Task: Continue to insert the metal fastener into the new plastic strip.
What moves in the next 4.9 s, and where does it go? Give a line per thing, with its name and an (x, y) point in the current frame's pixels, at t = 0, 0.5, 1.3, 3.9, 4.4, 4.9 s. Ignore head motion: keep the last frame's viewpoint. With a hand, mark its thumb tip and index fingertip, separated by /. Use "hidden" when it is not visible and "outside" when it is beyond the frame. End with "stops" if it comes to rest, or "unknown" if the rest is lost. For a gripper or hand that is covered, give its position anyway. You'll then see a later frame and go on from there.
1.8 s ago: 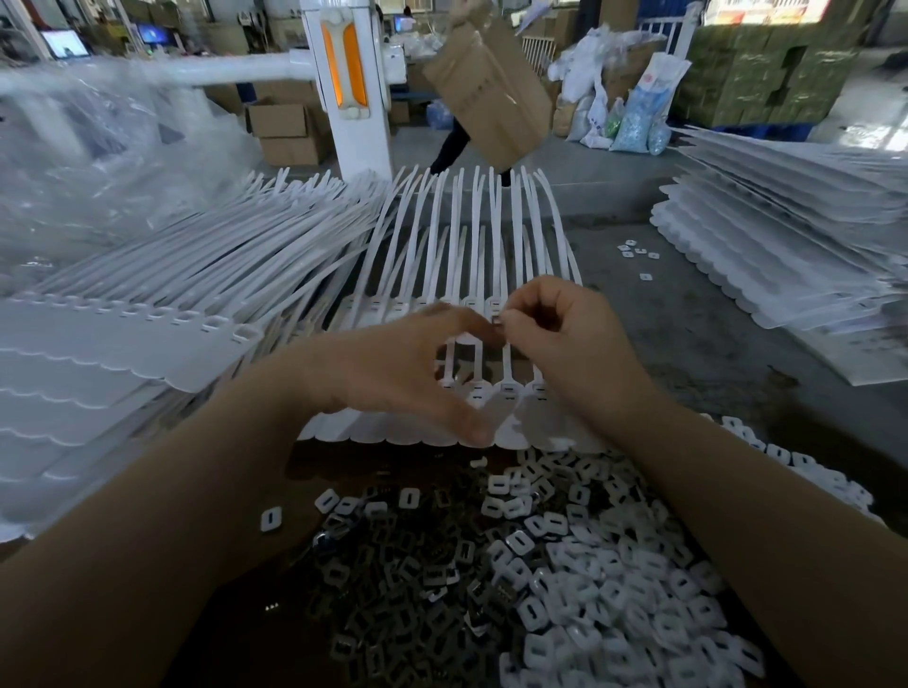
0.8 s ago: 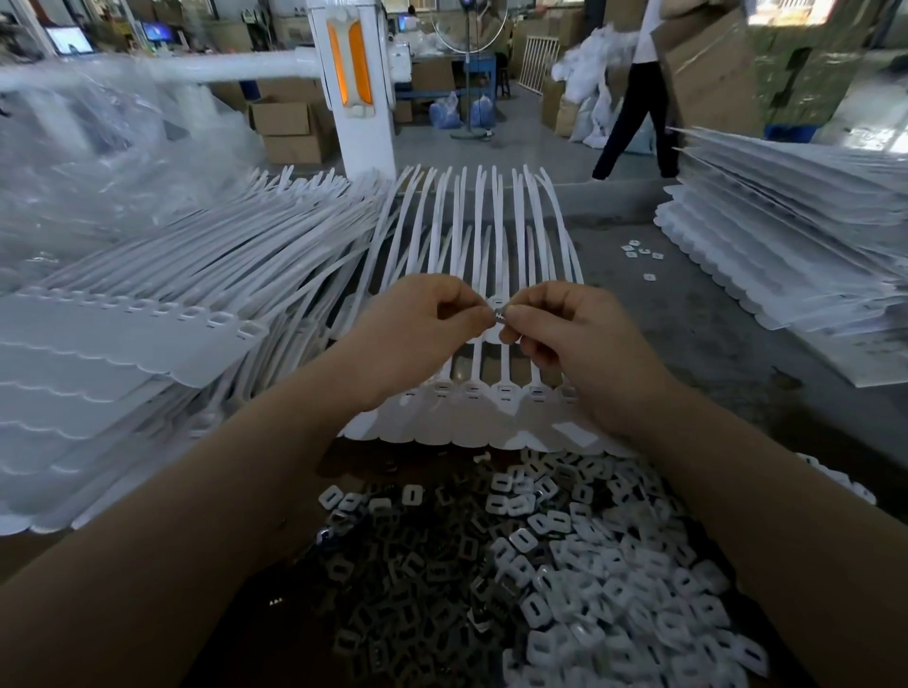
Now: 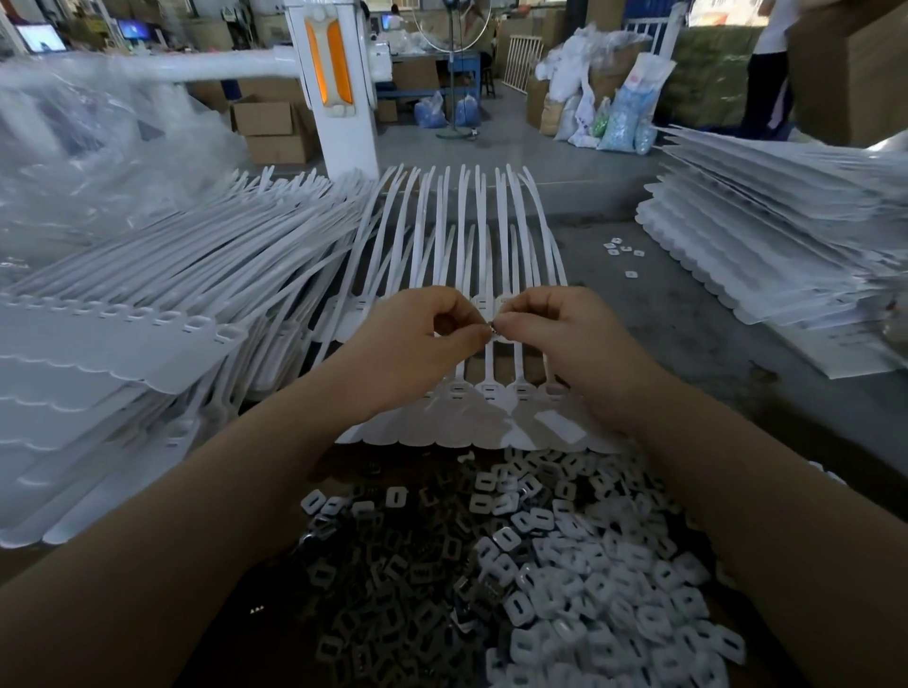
white plastic seal strip: (461, 411) (458, 397) (461, 395) (455, 392) (455, 400) (456, 409)
small metal fastener: (492, 329) (522, 336) (558, 375) (545, 385) stops
small metal fastener: hidden hidden hidden hidden (411, 526) (437, 362)
left hand: (493, 327)/(489, 337) (545, 458)/(517, 353) (538, 448)/(506, 350) (475, 375)/(500, 346) unknown
right hand: (493, 317)/(490, 331) (516, 324)/(517, 336) (546, 370)/(553, 373) (404, 547)/(386, 535) (415, 509)/(392, 507) (438, 373)/(436, 363)

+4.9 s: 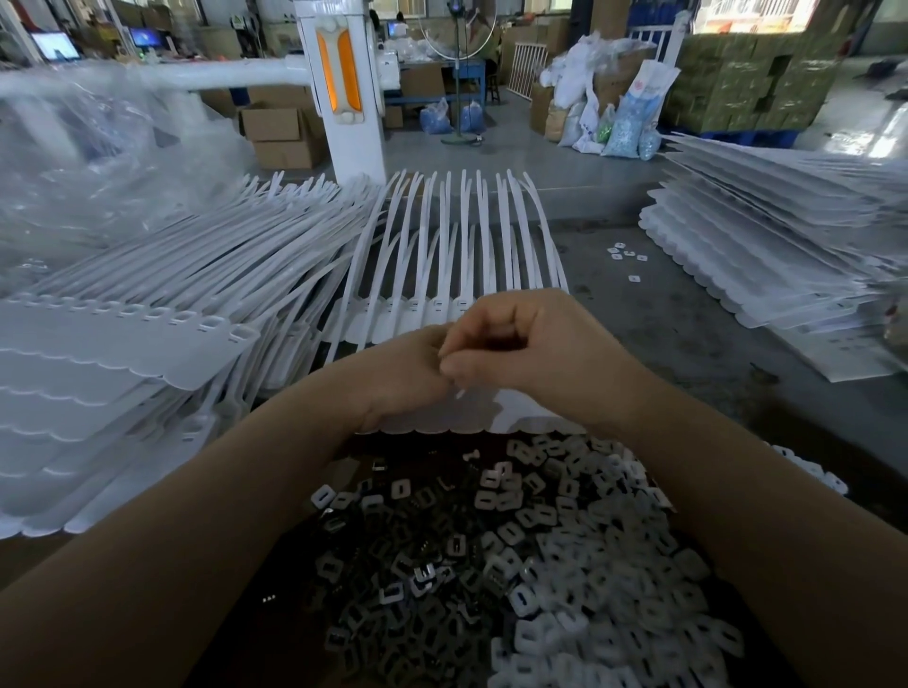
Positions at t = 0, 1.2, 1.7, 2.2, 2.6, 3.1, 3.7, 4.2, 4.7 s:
small metal fastener: (444, 360) (486, 309) (494, 316) (487, 327) (526, 321) (546, 338) (585, 362) (588, 362) (596, 368)
left hand: (483, 369)/(500, 360) (476, 317)/(490, 319) (479, 313)/(491, 318) (483, 315)/(489, 326) (560, 460)/(554, 366) (556, 421)/(552, 356) (562, 420)/(547, 347) stops
right hand: (444, 371)/(443, 361) (496, 315)/(493, 311) (511, 305)/(497, 312) (492, 318)/(488, 329) (533, 311)/(528, 321) (544, 332)/(547, 347) (579, 362)/(602, 369) (583, 362)/(610, 365) (592, 369)/(626, 373)

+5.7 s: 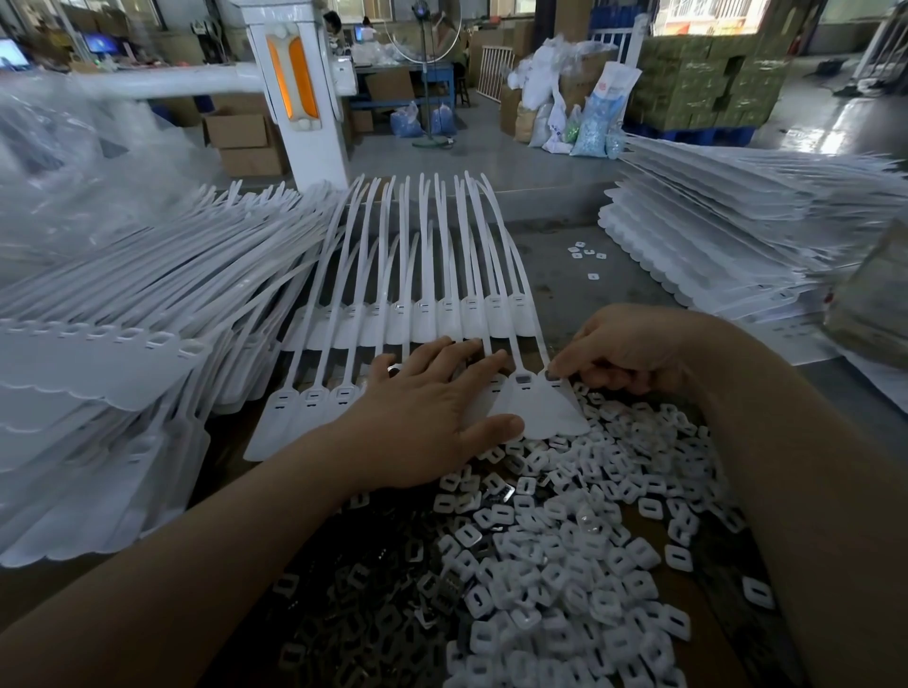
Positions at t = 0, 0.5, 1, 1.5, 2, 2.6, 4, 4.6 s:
white plastic seal strip: (421, 404) (420, 404) (420, 405) (418, 403) (416, 405) (426, 424) stops
small metal fastener: (550, 374) (551, 374) (550, 376) hidden hidden (542, 400) stops
small metal fastener: hidden hidden hidden hidden (440, 508) (453, 343) hidden hidden
left hand: (517, 417)/(505, 347) (517, 416)/(505, 346) (518, 414)/(506, 345) (474, 412)/(502, 357) (464, 401)/(497, 354) (450, 329)/(466, 343) (517, 380)/(530, 379) (510, 380)/(504, 392)
right hand: (544, 381)/(579, 379) (546, 380)/(582, 374) (543, 377)/(577, 371) (443, 499)/(433, 498) (431, 509)/(422, 502) (455, 345)/(461, 339) (514, 312)/(513, 305) (513, 314)/(511, 307)

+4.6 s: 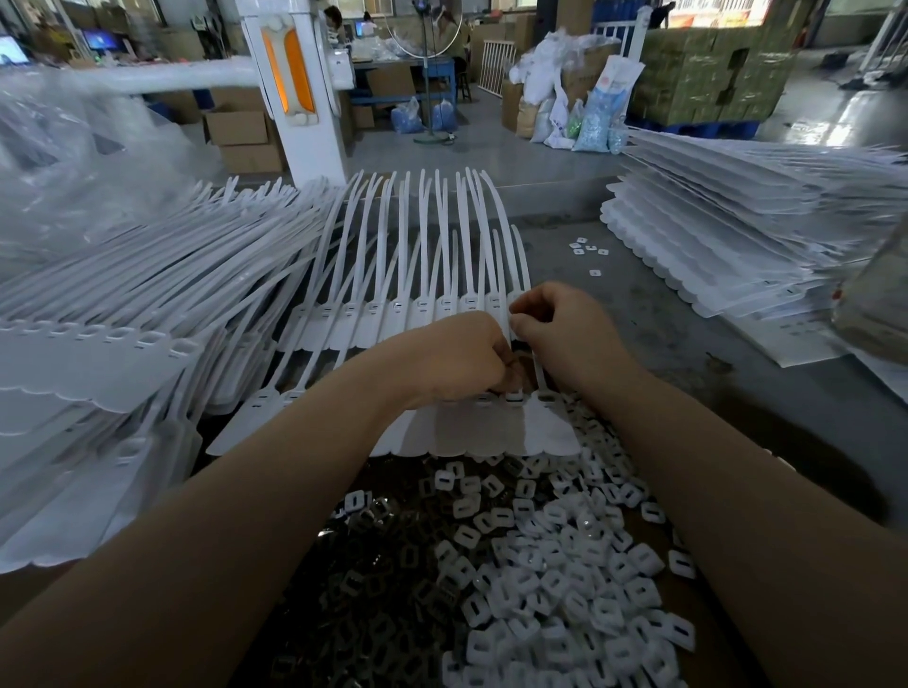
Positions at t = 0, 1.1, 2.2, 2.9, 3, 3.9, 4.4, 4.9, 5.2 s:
white plastic seal strip: (426, 428) (423, 433) (418, 437) (414, 441) (415, 436) (417, 441) (416, 443) (394, 426) (394, 428)
left hand: (510, 377)/(504, 390) (519, 385)/(486, 402) (542, 420)/(539, 408) (544, 420)/(544, 429) (522, 397)/(524, 407) (498, 404)/(494, 410) (501, 417)/(497, 417) (543, 388)/(532, 402) (544, 398)/(528, 400)
right hand: (513, 310)/(511, 303) (503, 323)/(506, 313) (501, 323)/(503, 315) (502, 326)/(505, 318) (501, 326)/(504, 319) stops

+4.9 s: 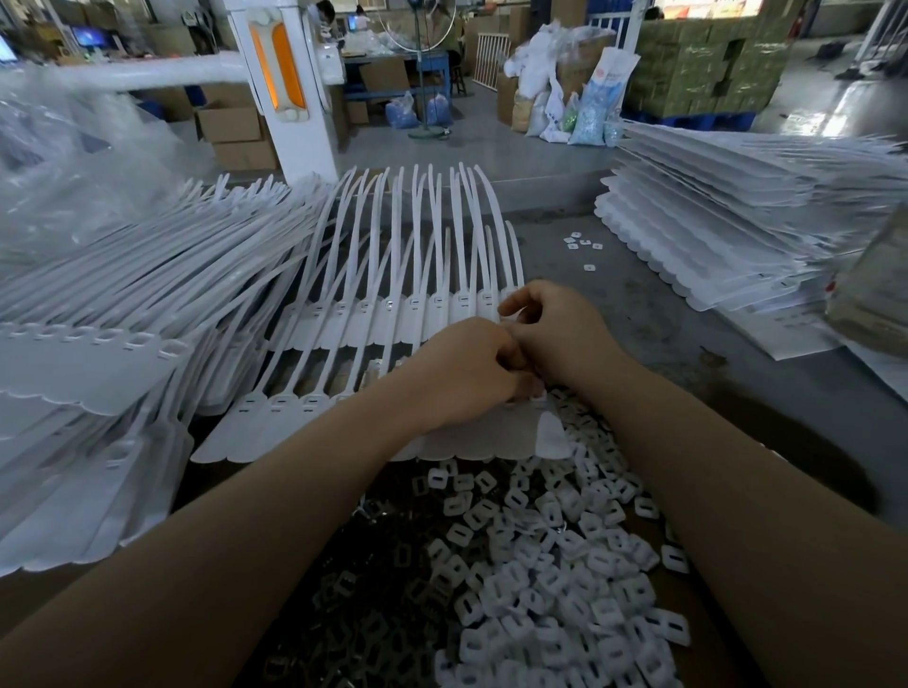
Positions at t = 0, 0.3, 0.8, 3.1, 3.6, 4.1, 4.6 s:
white plastic seal strip: (390, 421) (391, 423) (386, 424) (423, 334) (438, 338) (423, 314) (420, 310)
left hand: (539, 381)/(529, 395) (541, 391)/(525, 393) (520, 402)/(556, 398) (479, 413)/(488, 297) (439, 392)/(465, 309) (435, 335)/(415, 284) (418, 329)/(405, 317)
right hand: (497, 323)/(501, 311) (498, 326)/(500, 311) (495, 326)/(501, 312) (549, 287)/(533, 289) (524, 280)/(525, 273) (512, 276)/(525, 255) (481, 323)/(482, 313)

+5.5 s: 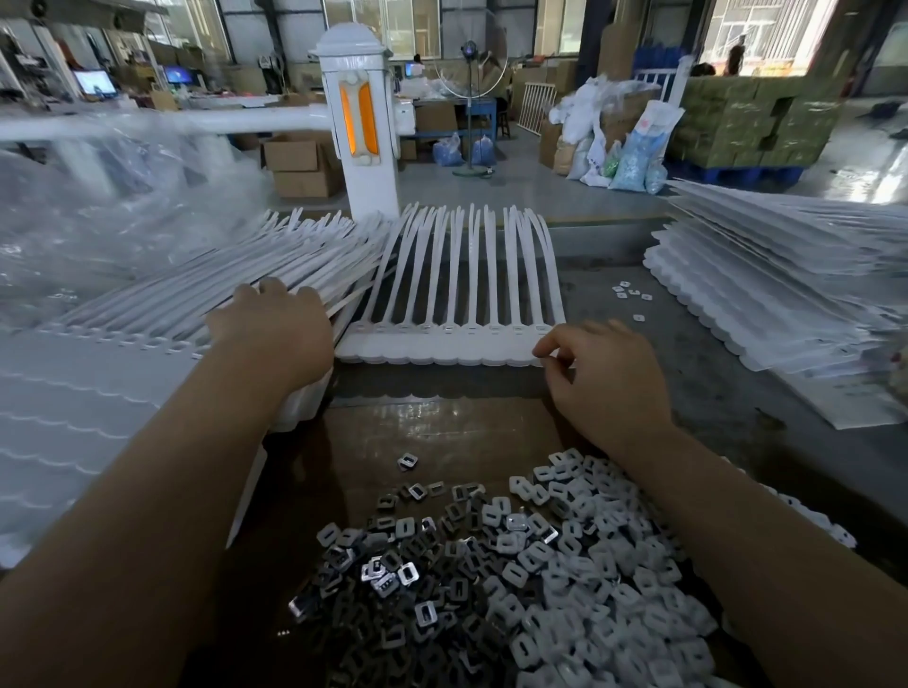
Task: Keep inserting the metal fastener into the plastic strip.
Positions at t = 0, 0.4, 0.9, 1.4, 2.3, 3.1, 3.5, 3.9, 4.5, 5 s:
white plastic seal strip: (142, 363) (128, 364) (125, 355) (108, 360) (237, 297) (364, 333) (452, 378) (461, 387) (454, 413) (486, 402)
left hand: (299, 336)/(291, 309) (288, 345)/(261, 304) (301, 287)/(267, 253) (306, 329)/(292, 317) (354, 171)/(317, 106) (546, 286)/(524, 215) (426, 273)/(417, 230) (455, 446)/(450, 332) (448, 439)/(474, 373) (436, 433)/(477, 372)
right hand: (546, 353)/(538, 348) (549, 354)/(540, 349) (539, 358)/(532, 351) (540, 359)/(528, 352) (518, 375)/(504, 368) (534, 336)/(530, 355) (585, 322)/(575, 341) (599, 337)/(610, 357) (477, 408)/(466, 408) (417, 482)/(395, 455)

